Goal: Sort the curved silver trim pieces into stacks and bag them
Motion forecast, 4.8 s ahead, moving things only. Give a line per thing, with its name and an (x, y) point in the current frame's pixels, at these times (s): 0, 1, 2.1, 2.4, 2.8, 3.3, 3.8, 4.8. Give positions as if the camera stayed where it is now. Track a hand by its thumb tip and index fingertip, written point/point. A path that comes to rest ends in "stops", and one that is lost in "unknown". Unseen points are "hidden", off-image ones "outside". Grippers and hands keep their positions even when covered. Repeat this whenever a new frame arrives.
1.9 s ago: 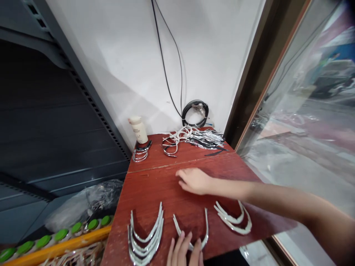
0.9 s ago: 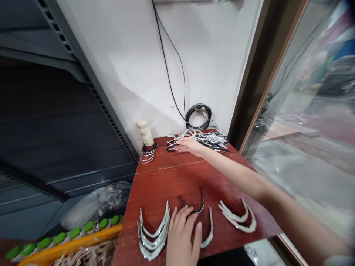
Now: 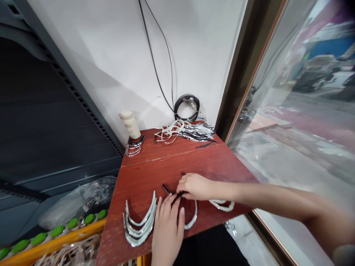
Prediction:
curved black trim piece: (176, 195) (244, 196) stops
curved black trim piece: (173, 194) (247, 195) stops
curved silver trim piece: hidden hidden (182, 184) (184, 191) (184, 191) (184, 191) (176, 194) (185, 220)
curved silver trim piece: hidden hidden hidden hidden (167, 138) (179, 165) (174, 192) hidden
left hand: (181, 212)/(182, 197) (183, 212)/(181, 201) (176, 212)/(176, 202) (177, 210)/(176, 198) (177, 211)/(176, 200) (180, 213)/(178, 200) (188, 226)/(182, 214) (182, 225)/(181, 211)
right hand: (182, 196)/(178, 196) (222, 165)/(217, 166) (168, 178)/(168, 178) (167, 140)/(165, 141) (170, 136)/(169, 138) (182, 165)/(182, 159) (185, 194)/(177, 190) (179, 179)/(178, 183)

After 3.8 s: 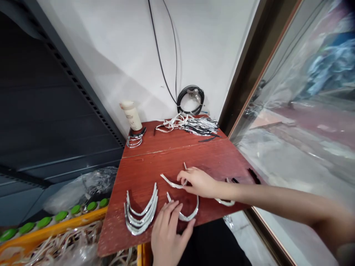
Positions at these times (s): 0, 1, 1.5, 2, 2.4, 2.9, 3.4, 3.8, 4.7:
curved silver trim piece: (176, 186) (185, 212) hidden hidden hidden hidden hidden hidden hidden
curved silver trim piece: hidden (162, 129) (161, 129) (175, 153) (179, 168) (172, 186) (172, 186) (172, 186) (168, 165)
curved silver trim piece: hidden hidden hidden hidden hidden hidden (167, 121) (179, 161) (170, 160)
left hand: (188, 218)/(182, 206) (182, 216)/(181, 203) (174, 206)/(179, 199) (176, 207)/(179, 199) (177, 207)/(178, 197) unknown
right hand: (185, 187)/(178, 183) (180, 172)/(179, 176) (168, 132)/(165, 134) (180, 147)/(181, 149) (186, 163)/(185, 158) (168, 138)/(167, 135) (175, 117)/(167, 115) (173, 151)/(166, 152) (174, 170)/(174, 171)

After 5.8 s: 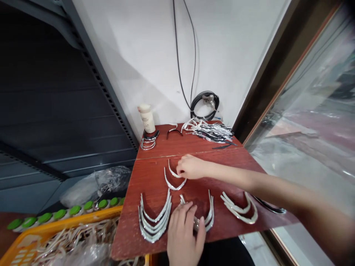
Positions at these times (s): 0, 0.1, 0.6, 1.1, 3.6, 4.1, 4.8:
curved silver trim piece: (175, 188) (175, 188) (183, 181) (196, 211) hidden hidden hidden
curved silver trim piece: (175, 174) (175, 181) (183, 180) (196, 209) hidden hidden hidden
curved silver trim piece: hidden hidden hidden hidden (186, 123) (186, 121) (191, 163)
right hand: (180, 173)/(180, 175) (179, 181)/(179, 182) (189, 185)/(188, 185) (202, 211)/(200, 210) (186, 126)/(187, 127) (190, 117)/(189, 118) (197, 159)/(194, 155)

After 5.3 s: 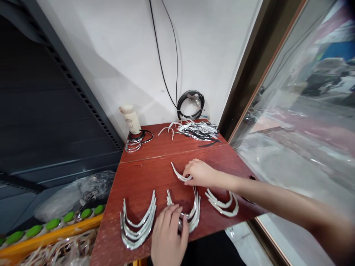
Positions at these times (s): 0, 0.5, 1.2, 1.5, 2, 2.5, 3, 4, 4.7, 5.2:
curved silver trim piece: (182, 179) (187, 217) hidden hidden hidden hidden hidden hidden hidden hidden
curved silver trim piece: (181, 177) (186, 214) hidden hidden hidden hidden hidden hidden hidden hidden
left hand: (182, 219)/(183, 208) (194, 226)/(182, 198) outside/(169, 254) outside outside outside outside outside outside outside
right hand: (185, 182)/(184, 179) (188, 214)/(192, 214) (193, 233)/(185, 217) (195, 231)/(187, 222) (199, 243)/(189, 226) outside outside outside outside outside

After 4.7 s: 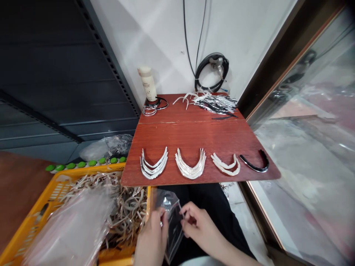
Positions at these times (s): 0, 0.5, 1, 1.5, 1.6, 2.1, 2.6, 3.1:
stack of curved silver trim pieces: (191, 171) (191, 171) (191, 171) (189, 172) (188, 173) (175, 228) (171, 216) (172, 223)
small clear plastic bag: (168, 214) (160, 214) (152, 204) (157, 207) (159, 207) (153, 208) (156, 212) (159, 217)
left hand: (165, 221)/(167, 217) (161, 226)/(156, 209) (156, 218)/(157, 204) (160, 214)/(154, 201) (160, 214)/(155, 200) (158, 232)/(157, 204) (165, 225)/(167, 206) (159, 228)/(166, 209)
right hand: (182, 221)/(181, 216) (170, 220)/(175, 216) (195, 181)/(192, 165) (196, 178)/(193, 174) (196, 178)/(194, 176) (184, 242)/(184, 233) (175, 218)/(174, 208) (165, 219)/(171, 221)

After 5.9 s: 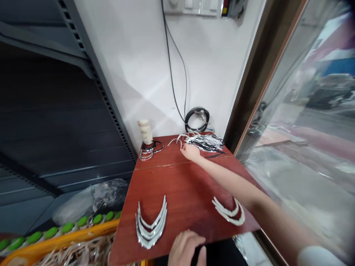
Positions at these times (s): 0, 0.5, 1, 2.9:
curved silver trim piece: (181, 140) (174, 134) (194, 220) (201, 234)
curved silver trim piece: hidden hidden (182, 135) (180, 158)
right hand: (182, 149)/(184, 150) (181, 142)/(182, 143) (183, 193)/(181, 197) (188, 157)/(191, 159)

